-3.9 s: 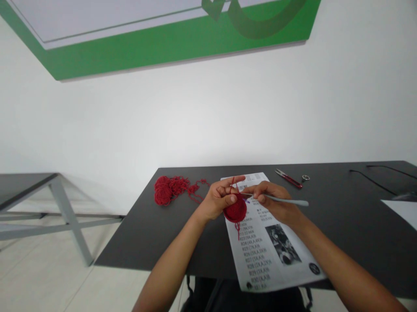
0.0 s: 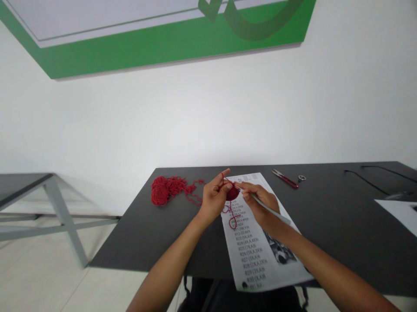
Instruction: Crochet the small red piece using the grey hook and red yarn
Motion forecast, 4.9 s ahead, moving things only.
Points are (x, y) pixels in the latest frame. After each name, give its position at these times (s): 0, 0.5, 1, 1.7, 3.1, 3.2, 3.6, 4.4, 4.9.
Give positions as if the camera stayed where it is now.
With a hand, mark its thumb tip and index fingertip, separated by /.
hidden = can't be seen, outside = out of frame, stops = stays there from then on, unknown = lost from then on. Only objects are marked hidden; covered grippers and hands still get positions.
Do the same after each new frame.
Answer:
grey crochet hook: (263, 205) (264, 190) (263, 206) (270, 200) (269, 188) (272, 188) (274, 188) (271, 204) (261, 213)
small red crochet piece: (231, 192) (235, 195) (240, 200) (238, 203) (240, 201) (240, 201) (240, 201) (238, 199) (241, 197)
left hand: (231, 183)/(230, 170) (236, 187)/(236, 176) (242, 190)/(241, 179) (239, 194)/(241, 178) (244, 194)/(243, 181) (244, 194)/(243, 180) (245, 194)/(243, 180) (242, 192)/(240, 179) (241, 190)/(244, 182)
right hand: (243, 193)/(238, 188) (253, 184)/(250, 189) (243, 193)/(238, 191) (247, 197)/(246, 198) (250, 186)/(249, 186) (251, 186)/(249, 187) (255, 185)/(251, 188) (246, 195)/(241, 196) (244, 196)/(238, 192)

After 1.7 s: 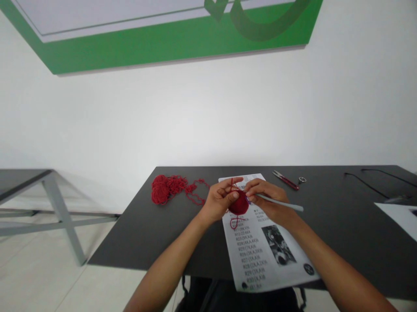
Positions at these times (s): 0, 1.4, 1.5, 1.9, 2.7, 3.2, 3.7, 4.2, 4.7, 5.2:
grey crochet hook: (271, 200) (271, 188) (273, 189) (276, 189) (272, 205) (261, 214) (264, 204) (268, 196) (268, 199) (265, 190)
small red crochet piece: (238, 203) (241, 201) (241, 201) (241, 202) (239, 200) (242, 198) (233, 194) (232, 194) (230, 189) (240, 198)
left hand: (240, 194)/(242, 179) (245, 194)/(244, 181) (245, 194)/(244, 180) (246, 194)/(244, 180) (243, 192)/(241, 179) (242, 190)/(245, 182) (236, 187)/(234, 172) (235, 187)/(233, 172) (230, 184)/(234, 175) (242, 193)/(242, 181)
right hand: (248, 197)/(247, 198) (252, 186)/(250, 186) (253, 186)/(250, 187) (257, 186)/(252, 189) (247, 196)/(242, 196) (245, 197)/(239, 192) (241, 196)/(240, 196) (251, 189)/(245, 191) (251, 189)/(246, 192) (252, 186)/(246, 188)

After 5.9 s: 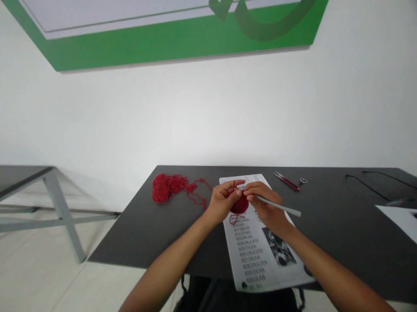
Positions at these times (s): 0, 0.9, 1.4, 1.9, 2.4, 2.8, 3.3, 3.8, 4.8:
grey crochet hook: (268, 202) (271, 198) (269, 196) (263, 194) (264, 196) (266, 196) (272, 190) (278, 186) (262, 214)
small red crochet piece: (239, 203) (234, 202) (231, 204) (237, 207) (241, 202) (241, 201) (244, 203) (243, 204) (240, 200)
left hand: (244, 192)/(245, 182) (238, 195)/(241, 181) (233, 194)/(241, 186) (240, 197)/(245, 189) (248, 194)/(245, 178) (242, 190)/(243, 181) (244, 196)/(244, 180) stops
right hand: (248, 198)/(243, 196) (255, 197)/(246, 194) (261, 195)/(252, 196) (260, 186)/(254, 191) (245, 194)/(248, 189) (247, 194)/(251, 188) (255, 189)/(251, 188) (265, 184)/(257, 188) (246, 201)/(240, 200)

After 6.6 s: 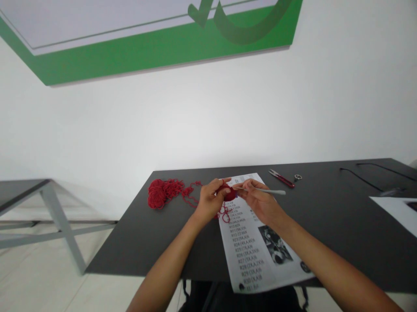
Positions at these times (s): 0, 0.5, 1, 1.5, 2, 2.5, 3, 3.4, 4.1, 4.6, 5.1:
grey crochet hook: (259, 190) (257, 208) (262, 199) (264, 198) (259, 194) (265, 193) (270, 188) (270, 194) (262, 215) (257, 206) (260, 194)
small red crochet piece: (228, 193) (238, 202) (232, 205) (225, 204) (229, 207) (235, 201) (236, 204) (236, 202) (236, 204) (227, 195) (226, 193)
left hand: (229, 189)/(232, 181) (240, 193)/(236, 178) (234, 197)/(237, 181) (225, 194)/(233, 183) (227, 198)/(236, 189) (239, 197)/(239, 183) (240, 198)/(241, 185) (241, 197)/(239, 183) (238, 195)/(239, 182) (229, 186)/(227, 173) (227, 184)/(226, 174)
right hand: (245, 185)/(242, 191) (238, 194)/(233, 192) (241, 198)/(241, 198) (247, 197)/(243, 198) (252, 186)/(248, 196) (244, 188)/(243, 189) (249, 187)/(246, 191) (244, 193)/(242, 195) (238, 202)/(232, 196) (236, 197)/(233, 197) (243, 186)/(240, 192)

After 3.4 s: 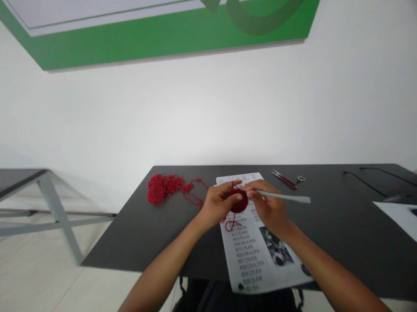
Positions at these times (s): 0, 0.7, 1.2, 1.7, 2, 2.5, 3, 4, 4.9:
grey crochet hook: (275, 195) (265, 215) (260, 206) (264, 194) (264, 193) (258, 205) (263, 187) (266, 200) (267, 199)
small red crochet piece: (238, 201) (239, 203) (229, 194) (229, 192) (228, 191) (227, 188) (233, 194) (234, 205) (225, 202)
left hand: (244, 196)/(242, 182) (242, 194)/(242, 181) (231, 184)/(229, 171) (230, 182)/(229, 172) (229, 184)/(231, 173) (226, 183)/(230, 179) (232, 188)/(236, 180) (238, 199)/(241, 181) (222, 190)/(234, 182)
right hand: (248, 192)/(246, 194) (241, 201)/(235, 195) (238, 196)/(235, 195) (247, 186)/(244, 191) (249, 183)/(244, 189) (238, 194)/(234, 192) (253, 182)/(247, 188) (247, 198)/(245, 198) (250, 197)/(244, 197)

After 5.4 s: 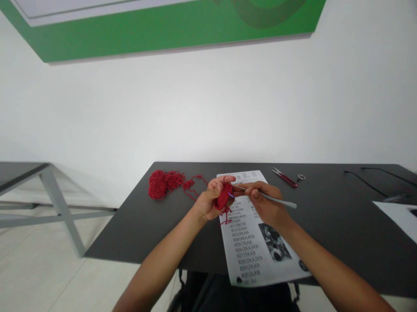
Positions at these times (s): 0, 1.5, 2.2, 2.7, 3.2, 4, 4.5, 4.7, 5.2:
grey crochet hook: (265, 196) (266, 194) (261, 198) (271, 193) (278, 187) (279, 197) (264, 210) (253, 210) (262, 202)
small red crochet piece: (224, 198) (242, 193) (235, 196) (239, 197) (239, 198) (239, 197) (236, 195) (239, 195) (227, 188)
left hand: (223, 188)/(232, 180) (237, 191)/(240, 171) (233, 186)/(235, 171) (235, 187)/(234, 169) (236, 189)/(234, 168) (237, 190)/(235, 168) (241, 191)/(238, 173) (237, 185)/(237, 173) (228, 178)/(228, 165)
right hand: (251, 192)/(245, 194) (248, 184)/(247, 183) (241, 192)/(244, 190) (252, 187)/(249, 185) (262, 183)/(255, 186) (251, 193)/(249, 193) (240, 195)/(236, 195) (242, 196)/(235, 193) (240, 191)/(238, 190)

